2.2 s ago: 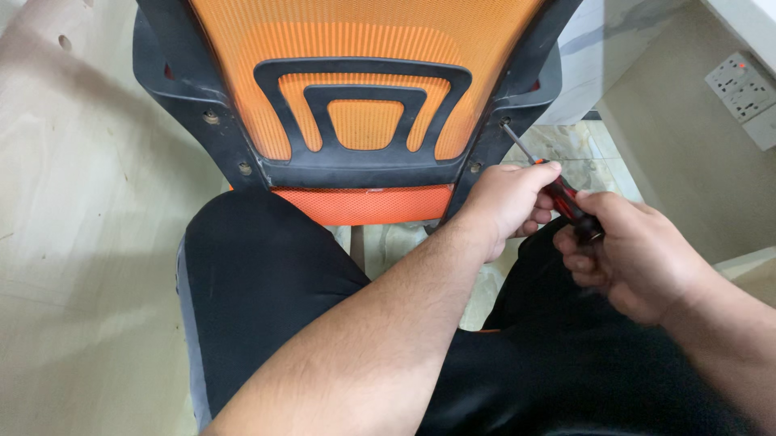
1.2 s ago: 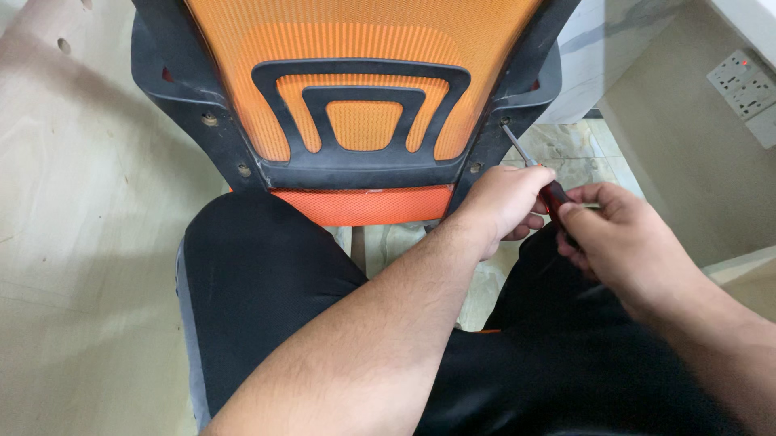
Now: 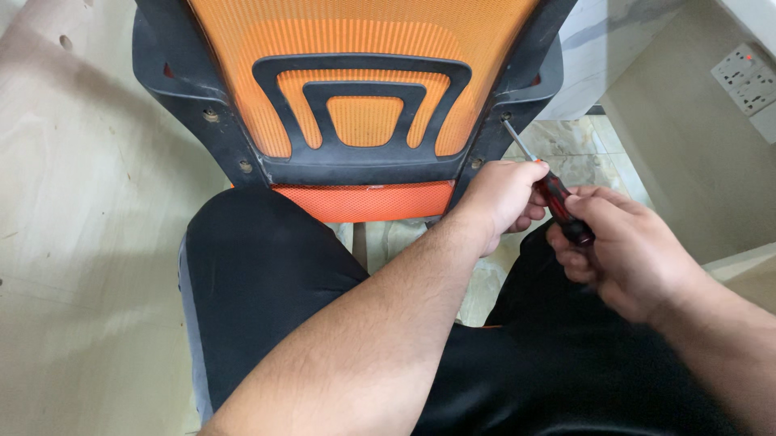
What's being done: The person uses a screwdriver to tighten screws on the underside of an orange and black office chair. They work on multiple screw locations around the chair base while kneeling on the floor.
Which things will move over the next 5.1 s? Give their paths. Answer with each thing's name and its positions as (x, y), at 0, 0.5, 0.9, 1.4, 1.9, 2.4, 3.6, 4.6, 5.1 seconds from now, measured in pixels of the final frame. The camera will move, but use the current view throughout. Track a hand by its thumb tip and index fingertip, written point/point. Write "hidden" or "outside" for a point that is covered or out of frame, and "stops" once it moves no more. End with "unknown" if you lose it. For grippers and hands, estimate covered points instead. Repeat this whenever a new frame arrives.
left hand: (548, 161)/(555, 187) (547, 162)/(550, 186) (556, 164)/(545, 194) (558, 167)/(543, 196) (553, 169)/(543, 196) (543, 169)/(543, 191) stops
right hand: (562, 184)/(544, 186) (573, 199)/(560, 210) (571, 201)/(564, 208) (561, 220)/(566, 215) (559, 216)/(563, 217) (562, 219)/(580, 201) (556, 220)/(576, 199) (561, 203)/(562, 205) (570, 198)/(559, 201)

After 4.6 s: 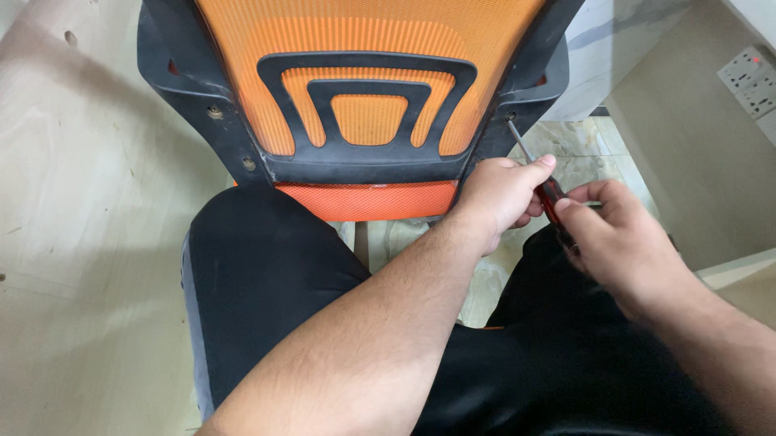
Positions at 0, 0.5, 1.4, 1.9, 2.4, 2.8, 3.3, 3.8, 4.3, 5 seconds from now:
left hand: (553, 157)/(547, 193) (552, 160)/(548, 188) (546, 157)/(548, 182) (545, 154)/(548, 181) (540, 158)/(546, 176) (544, 158)/(547, 181) (536, 156)/(540, 175) (543, 157)/(544, 180) (543, 159)/(546, 185) (552, 165)/(547, 191)
right hand: (564, 204)/(565, 207) (573, 200)/(562, 202) (566, 203)/(564, 198) (571, 182)/(553, 190) (576, 191)/(548, 200) (566, 195)/(553, 201) (573, 191)/(552, 195) (569, 194)/(550, 217) (569, 198)/(542, 201) (553, 222)/(568, 203)

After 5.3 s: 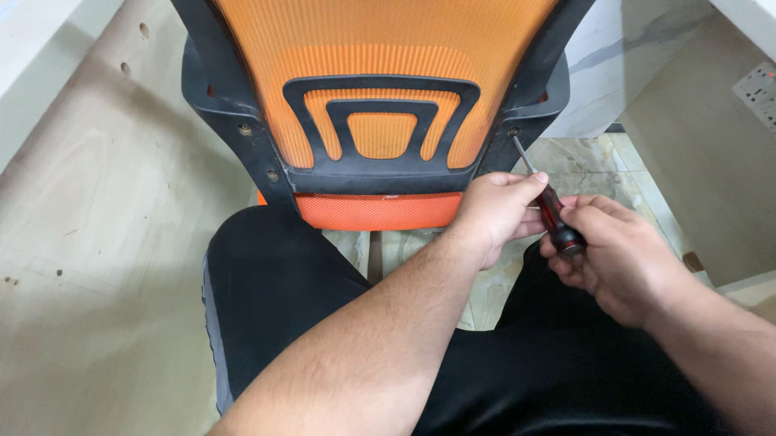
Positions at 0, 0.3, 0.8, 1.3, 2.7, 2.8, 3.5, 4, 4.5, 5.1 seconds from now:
left hand: (542, 171)/(546, 185) (558, 194)/(551, 208) (554, 198)/(546, 209) (557, 192)/(552, 215) (560, 186)/(548, 205) (560, 181)/(550, 202) (557, 188)/(555, 206) (561, 193)/(556, 212) (564, 192)/(556, 219) (559, 193)/(551, 214)
right hand: (565, 205)/(550, 208) (543, 221)/(553, 217) (558, 215)/(559, 225) (556, 223)/(570, 214) (566, 231)/(590, 196) (569, 227)/(584, 209) (576, 216)/(565, 219) (568, 229)/(575, 218) (565, 234)/(577, 236) (553, 243)/(578, 246)

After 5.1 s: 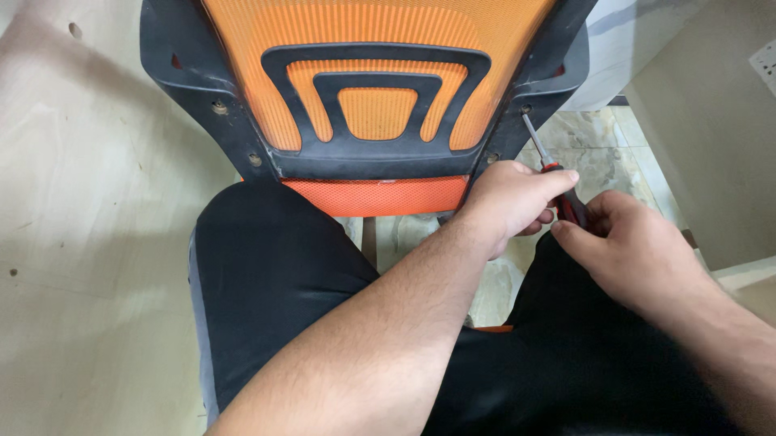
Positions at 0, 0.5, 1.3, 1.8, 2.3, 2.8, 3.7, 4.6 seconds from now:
left hand: (574, 178)/(564, 200) (576, 170)/(564, 193) (564, 169)/(556, 192) (563, 163)/(554, 180) (565, 166)/(557, 191) (565, 163)/(559, 191) (564, 159)/(570, 178) (569, 158)/(566, 178)
right hand: (564, 232)/(590, 234) (561, 209)/(573, 230) (586, 219)/(572, 234) (593, 206)/(581, 218) (578, 218)/(584, 223) (574, 205)/(576, 211) (588, 185)/(575, 191) (584, 195)/(550, 211)

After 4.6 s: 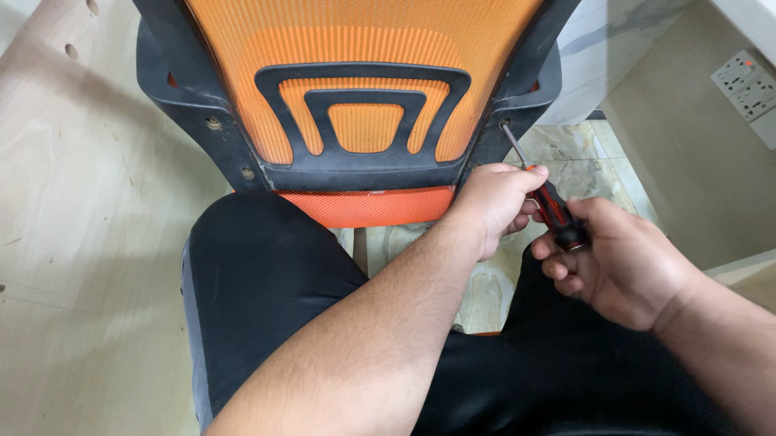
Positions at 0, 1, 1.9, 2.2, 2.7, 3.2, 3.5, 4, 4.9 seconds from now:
red and black screwdriver: (546, 195) (541, 191) (539, 191) (545, 193) (549, 180) (503, 170) (460, 171) (465, 169) (423, 207)
left hand: (547, 166)/(546, 185) (537, 166)/(542, 182) (538, 163)/(541, 185) (547, 171)/(541, 186) (530, 174)/(535, 182) (478, 184)/(479, 198) (400, 180)/(391, 182) (344, 184)/(308, 193) (335, 188)/(318, 207)
right hand: (563, 201)/(533, 217) (562, 199)/(535, 215) (561, 209)/(530, 221) (535, 212)/(540, 225) (570, 191)/(560, 207) (527, 179)/(518, 191) (481, 176)/(472, 194) (479, 175)/(473, 188) (441, 241)/(459, 216)

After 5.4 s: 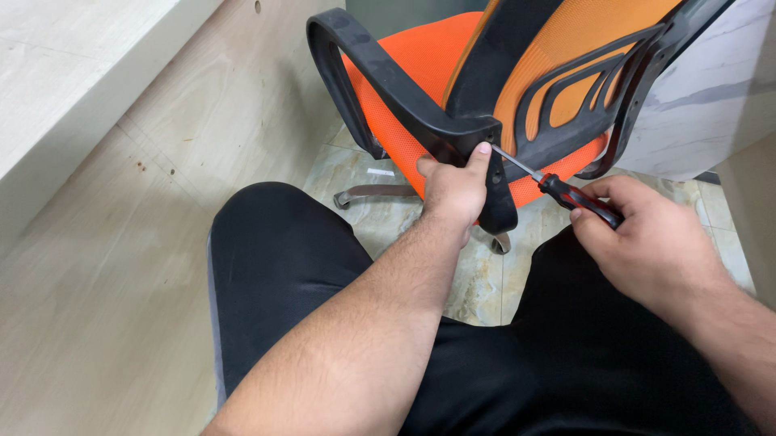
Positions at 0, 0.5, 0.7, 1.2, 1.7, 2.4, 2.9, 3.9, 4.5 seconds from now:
left hand: (485, 145)/(433, 157) (475, 145)/(438, 161) (476, 144)/(440, 159) (501, 156)/(523, 169) (520, 157)/(533, 169) (540, 165)/(536, 195) (544, 173)/(541, 190) (555, 173)/(548, 198) (553, 172)/(551, 196)
right hand: (576, 215)/(588, 200) (569, 217)/(583, 201) (572, 216)/(586, 201) (577, 200)/(563, 220) (583, 206)/(568, 221) (559, 232)/(571, 217) (566, 221)/(573, 217) (571, 223)/(576, 222) (584, 209)/(571, 232)

